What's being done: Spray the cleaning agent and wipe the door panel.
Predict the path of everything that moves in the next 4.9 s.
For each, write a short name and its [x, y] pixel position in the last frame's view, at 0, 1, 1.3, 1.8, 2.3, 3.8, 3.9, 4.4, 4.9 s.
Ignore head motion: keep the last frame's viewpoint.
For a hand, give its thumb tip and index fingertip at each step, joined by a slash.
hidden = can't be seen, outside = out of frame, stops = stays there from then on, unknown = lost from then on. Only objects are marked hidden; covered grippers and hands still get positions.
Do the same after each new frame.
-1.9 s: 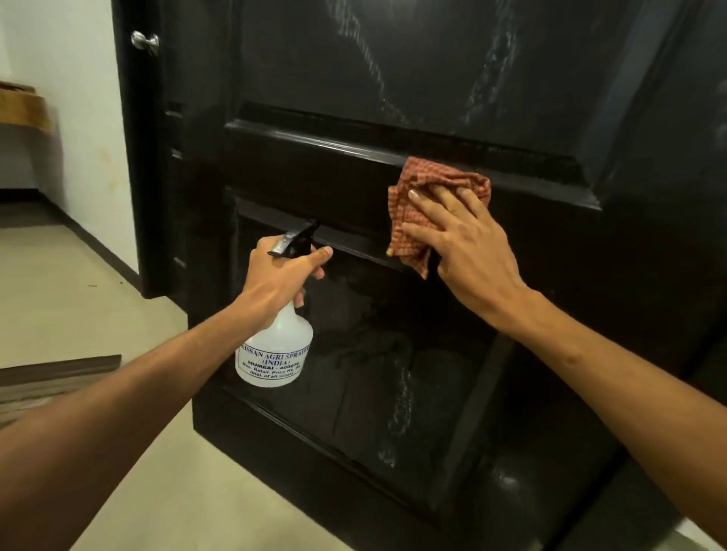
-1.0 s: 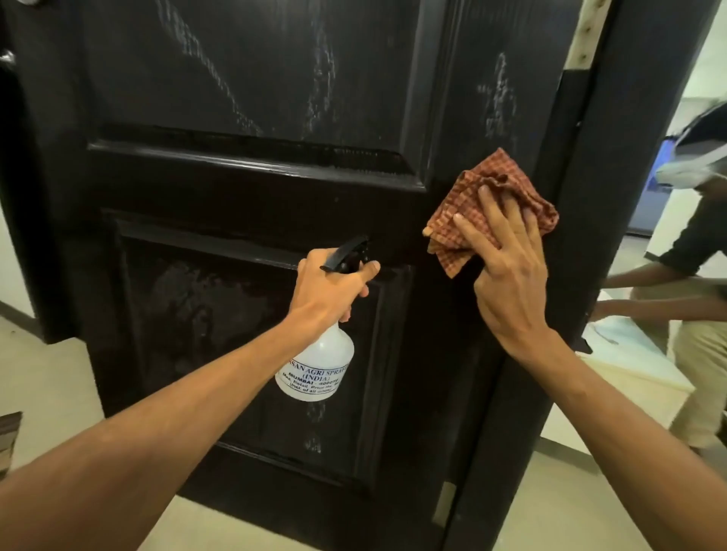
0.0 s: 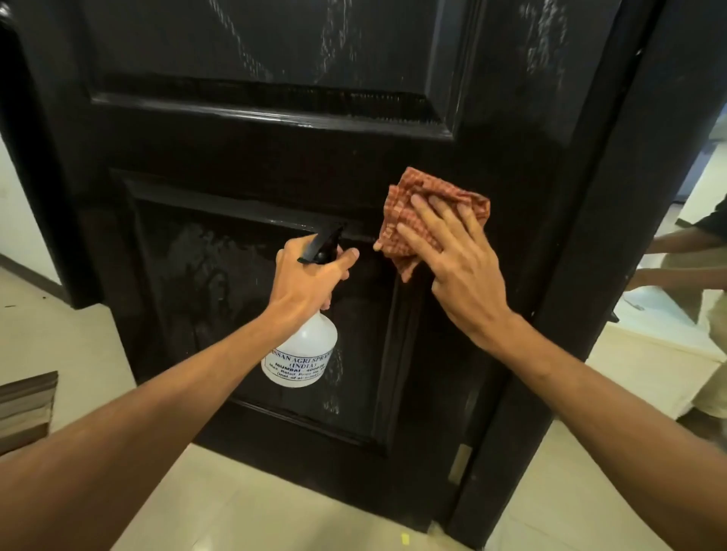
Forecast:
white spray bottle with black trigger: [304, 318] [302, 321] [269, 316] [202, 290] [147, 295] [106, 386] [107, 387] [105, 417] [113, 412]
red checkered cloth: [432, 218] [413, 253] [364, 246] [313, 231] [220, 219] [156, 294] [168, 329] [171, 354] [180, 317]
left hand: [353, 249]/[342, 263] [346, 257]/[338, 273] [308, 250]/[303, 264] [236, 228]/[233, 241] [184, 232]/[180, 242] [131, 332]/[127, 340] [135, 335]/[130, 344] [135, 366]/[128, 372] [140, 360]/[136, 366]
right hand: [441, 258]/[413, 220] [414, 290]/[396, 251] [369, 278]/[349, 245] [306, 263]/[294, 231] [227, 259]/[205, 225] [156, 326]/[152, 316] [175, 358]/[166, 346] [173, 386]/[164, 370] [192, 342]/[177, 326]

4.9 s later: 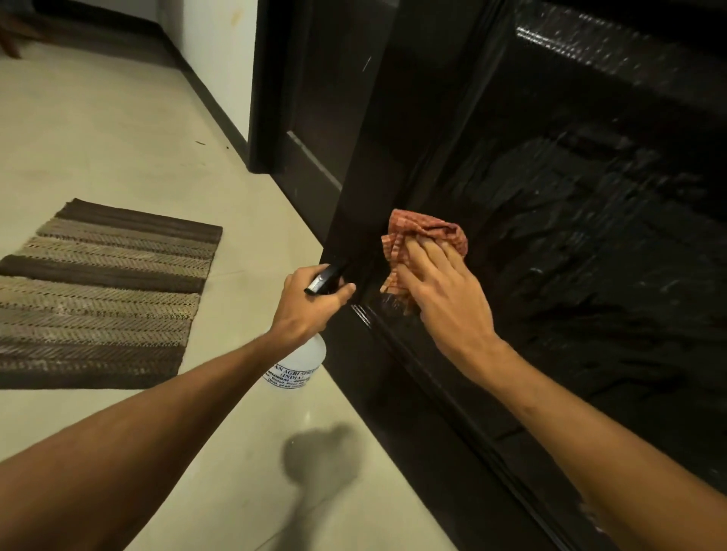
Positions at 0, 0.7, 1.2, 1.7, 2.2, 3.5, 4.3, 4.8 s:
white spray bottle with black trigger: [301, 335] [377, 339] [366, 343] [349, 380] [322, 377] [450, 404] [485, 358] [448, 445]
red checkered cloth: [420, 250] [573, 122] [493, 171] [481, 246] [435, 238] outside [580, 251] outside
left hand: [350, 283]/[343, 288] [441, 264]/[428, 277] [431, 270]/[417, 283] [422, 324]/[404, 323] [389, 331]/[374, 330] [551, 322]/[528, 339] [598, 256]/[571, 267] [550, 369]/[532, 382]
right hand: [421, 293]/[409, 260] [580, 179]/[545, 157] [504, 226]/[477, 202] [492, 299]/[474, 275] [434, 294]/[420, 251] outside/[713, 229] [588, 328]/[562, 269] outside

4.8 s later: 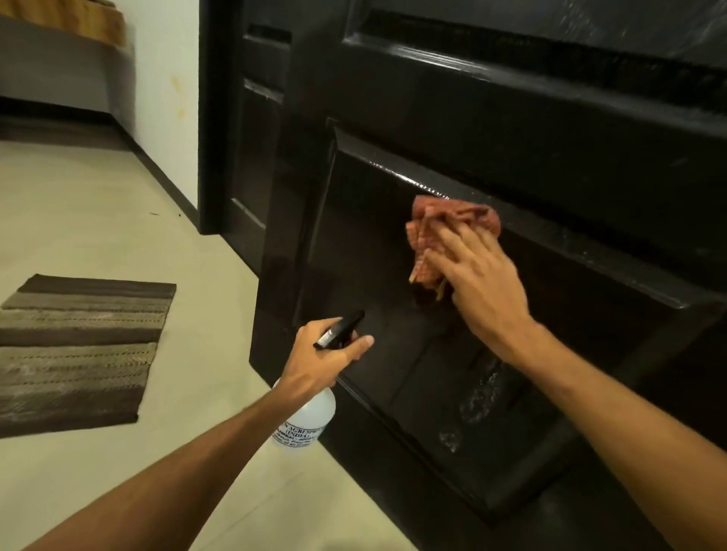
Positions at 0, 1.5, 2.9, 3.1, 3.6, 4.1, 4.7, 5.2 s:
white spray bottle with black trigger: [310, 390] [378, 490] [311, 430] [331, 453] [395, 475] [418, 520] outside [347, 504]
red checkered cloth: [450, 240] [522, 364] [395, 394] [431, 377] [516, 399] [519, 436] [523, 440] [440, 471]
left hand: [367, 338]/[357, 346] [438, 435]/[420, 443] [356, 375]/[348, 386] [379, 398]/[369, 408] [449, 422]/[438, 430] [470, 470]/[462, 478] [453, 499]/[441, 507] [395, 451]/[381, 458]
right hand: [460, 278]/[441, 251] [537, 408]/[510, 364] [413, 441]/[397, 408] [446, 412]/[423, 380] [537, 445]/[503, 399] [534, 472]/[510, 430] [530, 475]/[508, 436] [454, 510]/[429, 473]

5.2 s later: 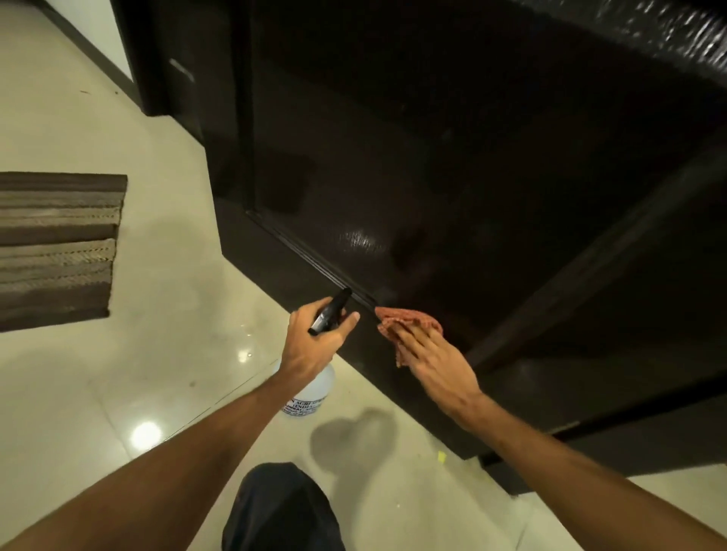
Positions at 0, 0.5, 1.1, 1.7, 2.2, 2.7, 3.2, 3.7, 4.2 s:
white spray bottle with black trigger: [309, 364] [281, 350] [347, 365] [433, 360] [522, 342] [471, 363] [428, 383] [403, 390] [375, 407]
red checkered cloth: [408, 329] [401, 322] [488, 317] [687, 181] outside [607, 259] [552, 297] [568, 282] [506, 334]
left hand: [357, 314]/[343, 322] [323, 299]/[313, 308] [400, 317]/[388, 324] [514, 302]/[495, 311] [620, 265]/[602, 288] [574, 298]/[530, 302] [497, 331]/[485, 341] [476, 345]/[450, 336] [430, 363]/[424, 367]
right hand: [420, 361]/[397, 333] [411, 349]/[401, 326] [502, 350]/[477, 319] [668, 224]/[689, 166] outside [605, 289]/[601, 251] [551, 328]/[547, 296] [557, 314]/[554, 280] [510, 365]/[497, 335]

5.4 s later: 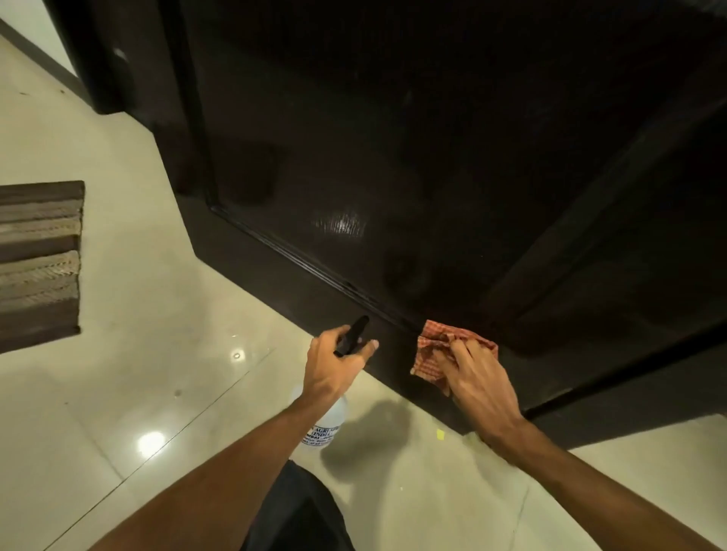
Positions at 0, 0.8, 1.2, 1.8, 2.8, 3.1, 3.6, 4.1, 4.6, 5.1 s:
white spray bottle with black trigger: [325, 394] [240, 349] [211, 319] [182, 290] [137, 236] [109, 201] [104, 136] [95, 108] [103, 84] [264, 120]
red checkered cloth: [452, 353] [325, 287] [308, 273] [253, 235] [192, 107] outside outside outside outside outside
left hand: [374, 341]/[361, 349] [279, 298]/[271, 301] [250, 271]/[241, 277] [213, 237]/[206, 250] [168, 176]/[163, 186] [138, 125]/[134, 137] [132, 33]/[130, 52] [123, 10]/[121, 26] outside outside
right hand: [456, 388]/[449, 354] [324, 330]/[318, 286] [310, 314]/[304, 271] [261, 284]/[253, 243] [201, 136]/[177, 104] [209, 35]/outside outside outside [321, 11]/outside [568, 33]/outside

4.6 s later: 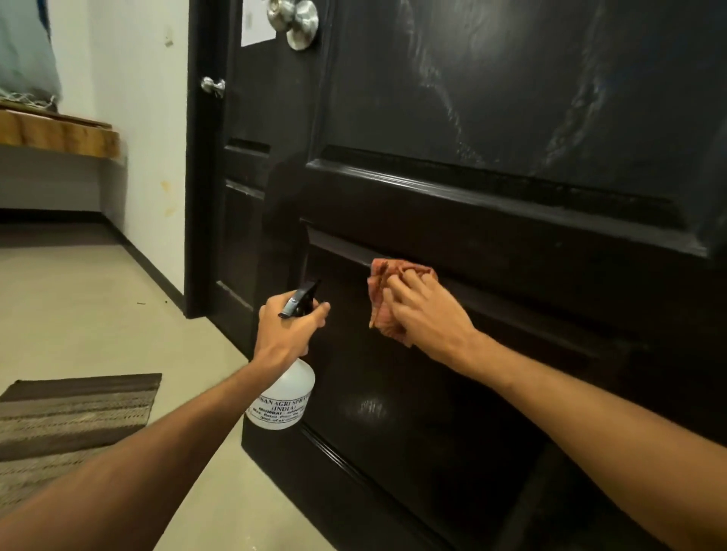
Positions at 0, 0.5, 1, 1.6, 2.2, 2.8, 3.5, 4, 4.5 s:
white spray bottle with black trigger: [283, 366] [373, 399] [455, 445] outside outside outside outside outside outside
red checkered cloth: [400, 298] [527, 325] [664, 351] [638, 410] [576, 486] outside outside outside outside
left hand: [324, 304]/[320, 311] [420, 335]/[413, 341] [506, 380]/[499, 386] [569, 490]/[564, 514] outside/[520, 549] outside [580, 544]/outside outside outside
right hand: [400, 328]/[386, 293] [539, 361]/[528, 315] [660, 389]/[659, 336] [650, 452]/[635, 395] [592, 538]/[569, 481] outside outside outside outside

